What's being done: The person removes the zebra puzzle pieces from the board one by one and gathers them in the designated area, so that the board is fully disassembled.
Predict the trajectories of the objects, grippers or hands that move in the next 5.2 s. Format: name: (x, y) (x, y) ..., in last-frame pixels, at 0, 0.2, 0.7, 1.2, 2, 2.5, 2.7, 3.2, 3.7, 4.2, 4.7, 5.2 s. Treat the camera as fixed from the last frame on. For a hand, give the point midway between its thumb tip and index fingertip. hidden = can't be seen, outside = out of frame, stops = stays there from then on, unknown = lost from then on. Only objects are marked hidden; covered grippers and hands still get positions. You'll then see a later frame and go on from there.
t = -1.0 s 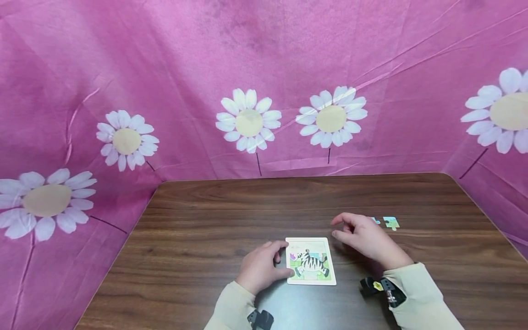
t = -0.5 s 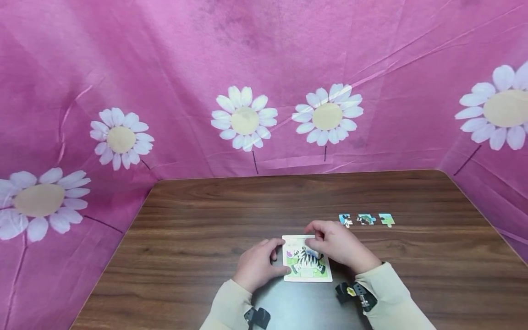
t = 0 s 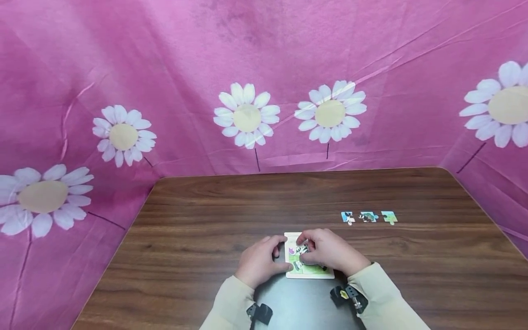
puzzle piece with pink patch: (295, 251) (295, 251) (294, 253) (295, 252) (294, 253) (294, 252) (293, 253) (294, 251) (296, 249) (318, 247) (333, 242) (349, 238)
right hand: (305, 254) (306, 257) (306, 257) (307, 256) (306, 255) (305, 256) (304, 255) (305, 253) (309, 251) (330, 247) (346, 245) (363, 241)

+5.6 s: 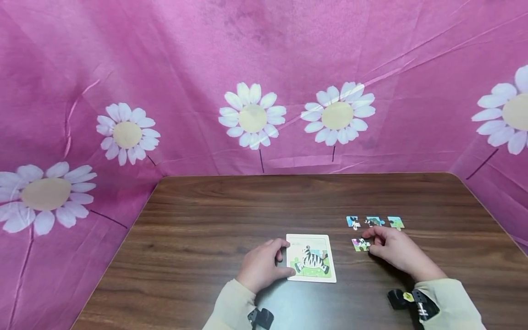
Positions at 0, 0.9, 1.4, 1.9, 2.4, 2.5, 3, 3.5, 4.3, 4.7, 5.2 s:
zebra-striped puzzle piece: (310, 255) (310, 255) (310, 255) (310, 255) (310, 255) (310, 255) (309, 254) (308, 254) (307, 254) (311, 254) (324, 251)
right hand: (374, 246) (370, 244) (348, 247) (323, 258) (317, 260) (318, 260) (318, 259) (318, 258) (318, 259) (321, 259) (337, 255)

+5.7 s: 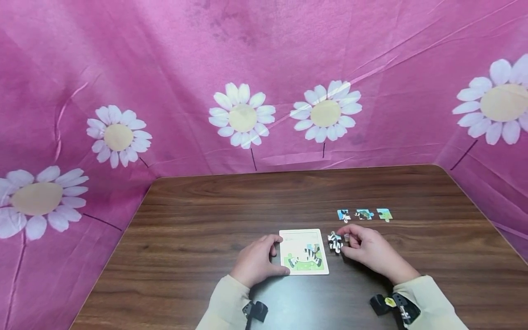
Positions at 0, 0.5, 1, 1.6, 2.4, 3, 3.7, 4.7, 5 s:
zebra-striped puzzle piece: (335, 242) (356, 235) (368, 235) (370, 239) stops
right hand: (346, 245) (368, 237) (380, 237) (382, 242) (383, 239) (351, 243) (322, 257) stops

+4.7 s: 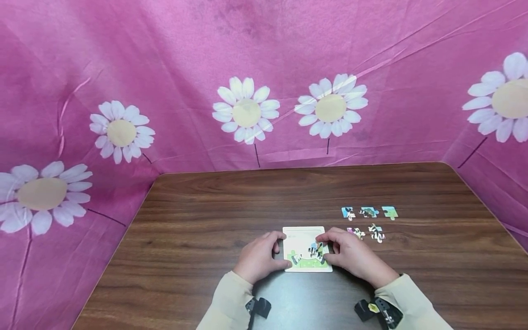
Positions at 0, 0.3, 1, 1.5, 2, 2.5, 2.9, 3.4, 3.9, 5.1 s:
blue-green puzzle piece with zebra rump: (318, 247) (318, 247) (335, 247) (365, 236) (376, 234) (386, 233) (392, 232) (398, 232) (397, 233) hidden
right hand: (326, 252) (324, 252) (342, 252) (371, 241) (383, 238) (392, 236) (400, 234) (407, 234) (410, 233) (358, 236)

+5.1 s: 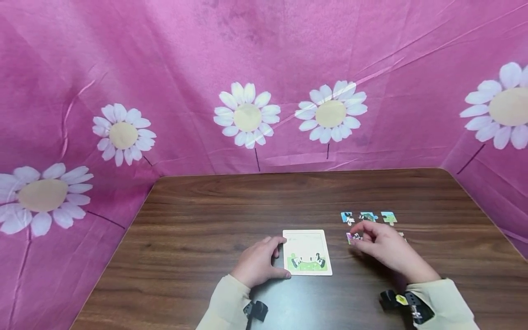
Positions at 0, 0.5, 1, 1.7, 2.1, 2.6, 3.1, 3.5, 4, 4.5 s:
right hand: (358, 241) (323, 258) (303, 269) stops

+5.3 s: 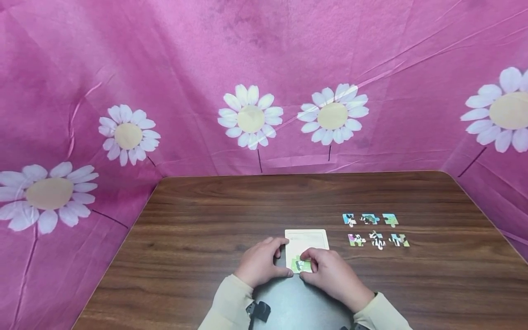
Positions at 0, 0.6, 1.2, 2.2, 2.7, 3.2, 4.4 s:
green puzzle piece with zebra hoof: (299, 264) (304, 266) (329, 268) (361, 261) (361, 262) hidden (362, 261)
right hand: (306, 271) (312, 272) (340, 274) (372, 268) (371, 267) (344, 267) (317, 269)

